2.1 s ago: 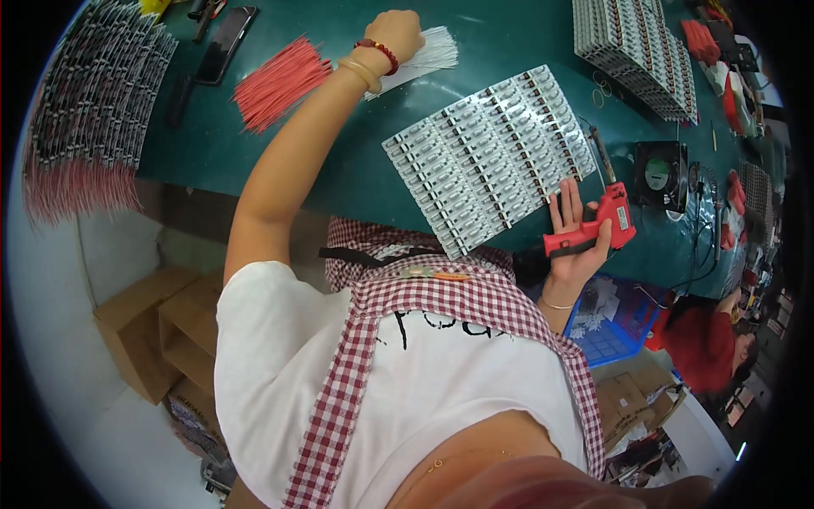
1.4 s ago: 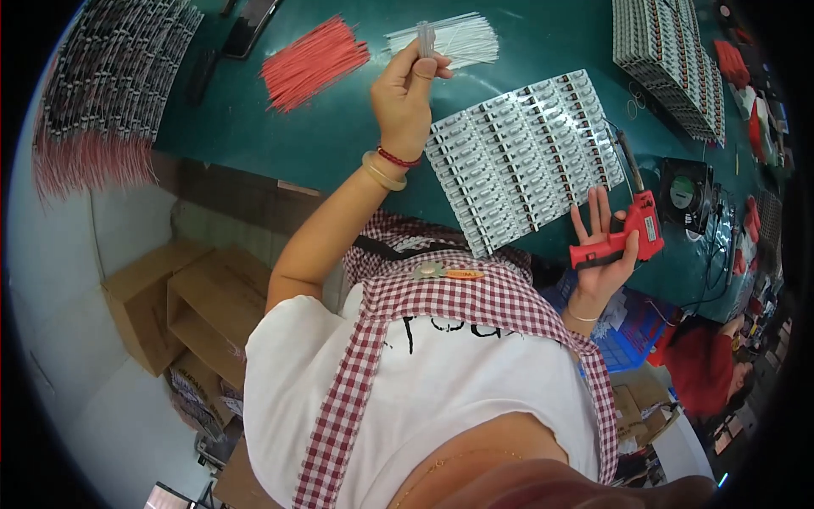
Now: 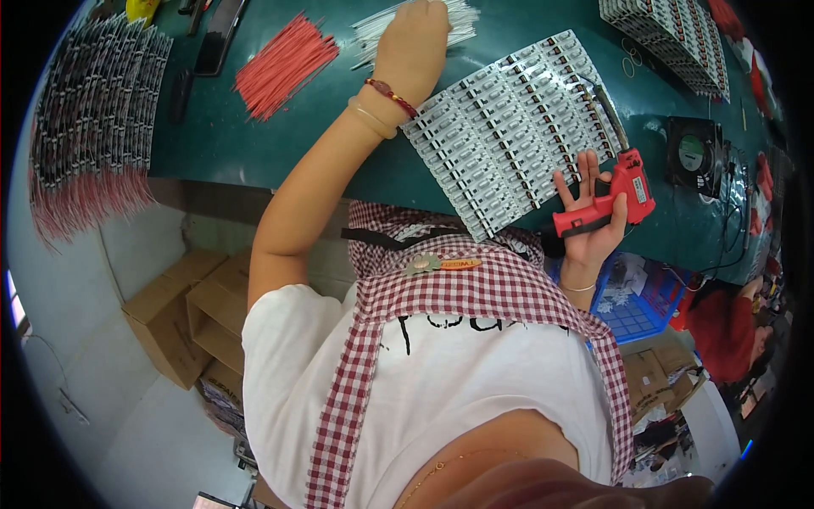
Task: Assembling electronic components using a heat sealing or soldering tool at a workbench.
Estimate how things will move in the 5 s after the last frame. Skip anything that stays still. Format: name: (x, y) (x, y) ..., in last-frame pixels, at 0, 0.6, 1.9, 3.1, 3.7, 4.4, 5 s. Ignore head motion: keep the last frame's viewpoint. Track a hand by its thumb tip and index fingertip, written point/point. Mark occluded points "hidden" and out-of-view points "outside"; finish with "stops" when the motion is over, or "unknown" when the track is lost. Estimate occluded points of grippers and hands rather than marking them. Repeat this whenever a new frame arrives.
red soldering gun: (630, 185) (629, 185) (633, 186) (559, 184) (566, 179) (545, 189) (550, 197)
bunch of white wires: (420, 22) (408, 27) (394, 154) (494, 201) (507, 220) (377, 150) (377, 153)
left hand: (445, 26)/(435, 24) (421, 31)/(428, 18) (391, 159)/(399, 149) (492, 205)/(498, 196) (496, 220)/(504, 212) (412, 144)/(422, 127) (409, 143)/(426, 125)
right hand: (623, 196)/(605, 177) (621, 193)/(606, 174) (624, 190)/(609, 171) (504, 211)/(527, 179) (526, 219)/(530, 180) (523, 216)/(521, 200) (513, 230)/(524, 214)

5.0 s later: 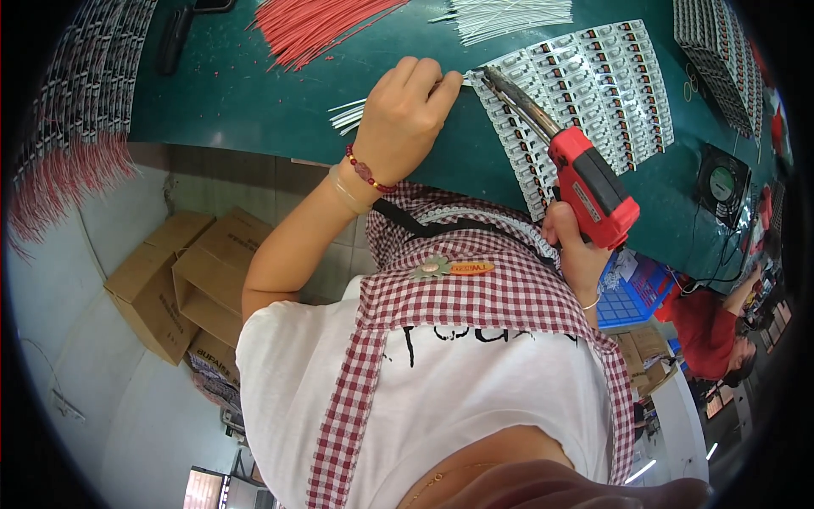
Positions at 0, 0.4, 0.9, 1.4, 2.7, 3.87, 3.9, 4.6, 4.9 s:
red soldering gun: (585, 177) (601, 195) (576, 195) (576, 196) (586, 215) (584, 219) (582, 219) (584, 227) (564, 220)
bunch of white wires: (394, 102) (389, 106) (393, 110) (393, 110) (397, 115) (400, 124) stops
left hand: (434, 93)/(457, 75) (432, 100)/(456, 79) (437, 107)/(461, 88) (439, 105)/(462, 88) (443, 115)/(465, 96) (453, 128)/(468, 105) stops
right hand: (541, 207)/(553, 190) (565, 215)/(568, 193) (538, 220)/(548, 203) (538, 224)/(546, 206) (542, 237)/(547, 221) (547, 238)/(553, 209) (545, 238)/(552, 210) (542, 243)/(554, 213) (526, 238)/(532, 226)

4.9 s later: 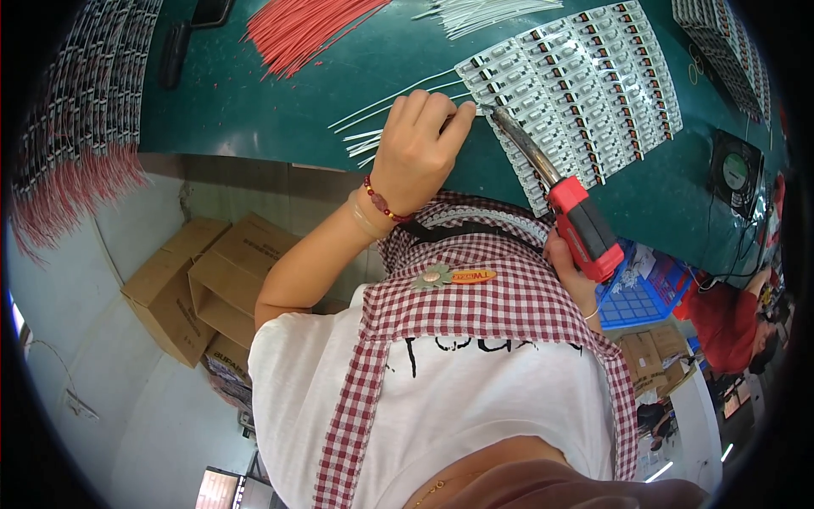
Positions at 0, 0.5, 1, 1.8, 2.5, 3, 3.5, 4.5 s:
red soldering gun: (579, 220) (605, 230) (589, 226) (604, 235) (595, 238) (591, 236) (588, 242) (585, 246)
bunch of white wires: (404, 130) (406, 129) (408, 135) (408, 137) (411, 144) (412, 145) (414, 148) (418, 153)
left hand: (457, 129)/(469, 107) (451, 120)/(467, 106) (453, 134)/(474, 117) (458, 136)/(469, 115) (457, 141)/(479, 125) (459, 140)/(475, 129) unknown
right hand: (540, 241)/(546, 228) (568, 253)/(574, 213) (550, 245)/(559, 216) (574, 259)/(564, 243) (553, 257)/(555, 245) (552, 256)/(553, 245) (549, 256)/(553, 241) (548, 261)/(553, 249)

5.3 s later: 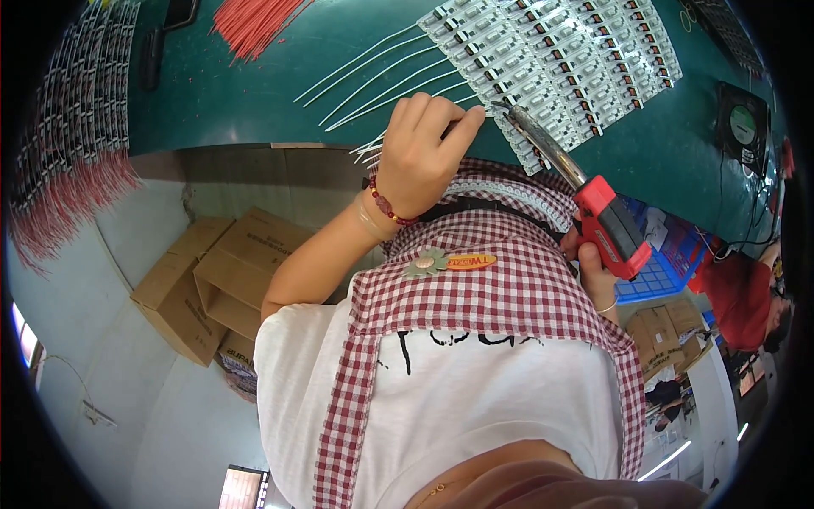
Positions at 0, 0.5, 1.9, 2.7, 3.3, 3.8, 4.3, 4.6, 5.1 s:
red soldering gun: (607, 220) (601, 224) (595, 233) (602, 237) (603, 239) (599, 243) (600, 243) (593, 239) (604, 241)
bunch of white wires: (412, 134) (408, 135) (416, 140) stops
left hand: (459, 127)/(479, 111) (455, 128)/(477, 112) (459, 137)/(480, 121) (463, 143)/(482, 127) (461, 141)/(479, 126) (460, 151)/(482, 133) (461, 143)/(480, 129) stops
right hand: (575, 246)/(568, 228) (560, 245)/(565, 225) (561, 252)/(563, 241) (566, 258)/(568, 240) (566, 260)/(564, 246) (564, 262)/(564, 247) (565, 263)/(564, 247) (557, 258)/(560, 245) (565, 262)/(564, 248)

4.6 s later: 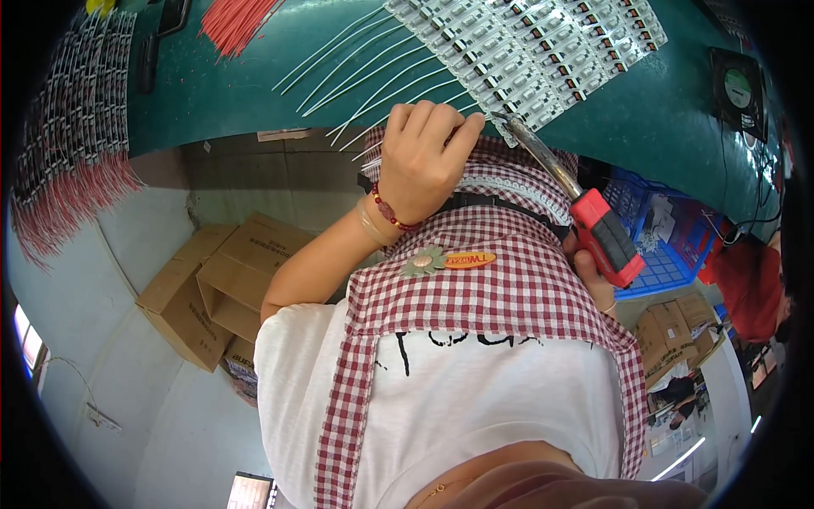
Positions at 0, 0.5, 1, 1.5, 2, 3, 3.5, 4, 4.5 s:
red soldering gun: (602, 230) (613, 232) (603, 235) (607, 236) (605, 234) (600, 236) (603, 239) (654, 210) (643, 148)
bunch of white wires: (415, 137) (415, 135) (418, 137) (419, 137) (419, 138) (424, 139) (424, 140) (378, 73) (387, 98)
left hand: (459, 132)/(478, 118) (460, 127)/(476, 114) (465, 137)/(483, 122) (465, 133)/(482, 121) (465, 132)/(482, 120) (471, 125)/(471, 121) (471, 128)/(471, 124) (447, 117)/(442, 106) (396, 50)/(390, 51)
right hand: (565, 251)/(568, 239) (573, 255)/(572, 241) (569, 253)/(568, 245) (572, 255)/(570, 242) (569, 252)/(569, 243) (564, 254)/(566, 244) (567, 255)/(568, 244) (634, 240)/(614, 192) (619, 186)/(603, 139)

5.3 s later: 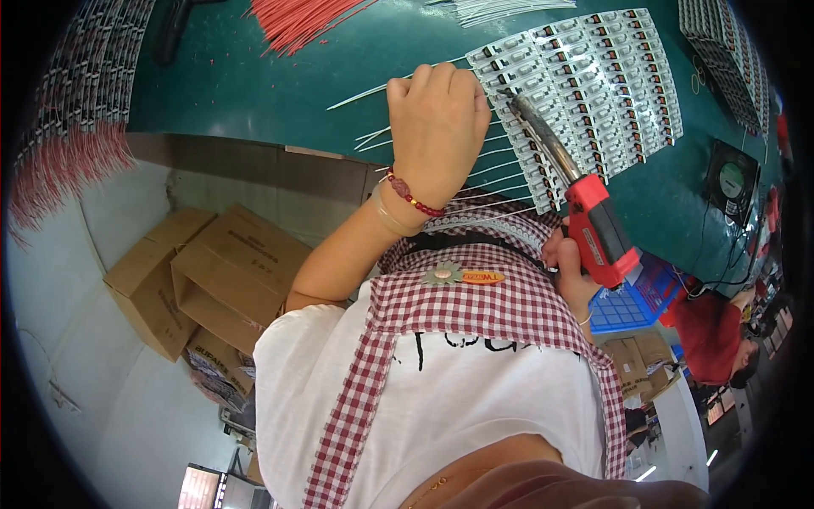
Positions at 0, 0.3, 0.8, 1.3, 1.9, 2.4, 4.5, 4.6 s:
red soldering gun: (596, 223) (601, 221) (663, 199) (678, 202) (673, 182) (662, 149) (588, 216) (593, 220)
bunch of red wires: hidden hidden hidden (314, 1) outside (318, 4) (410, 115) (412, 115)
left hand: (474, 97)/(472, 97) (469, 96)/(469, 98) (372, 44)/(358, 34) outside outside (325, 2)/outside (449, 116)/(470, 94) (449, 116)/(472, 94)
right hand: (552, 238)/(559, 217) (557, 238)/(567, 206) (647, 214)/(628, 181) (662, 213)/(644, 182) (661, 190)/(643, 163) (657, 163)/(628, 141) (553, 239)/(560, 220) (552, 242)/(561, 222)

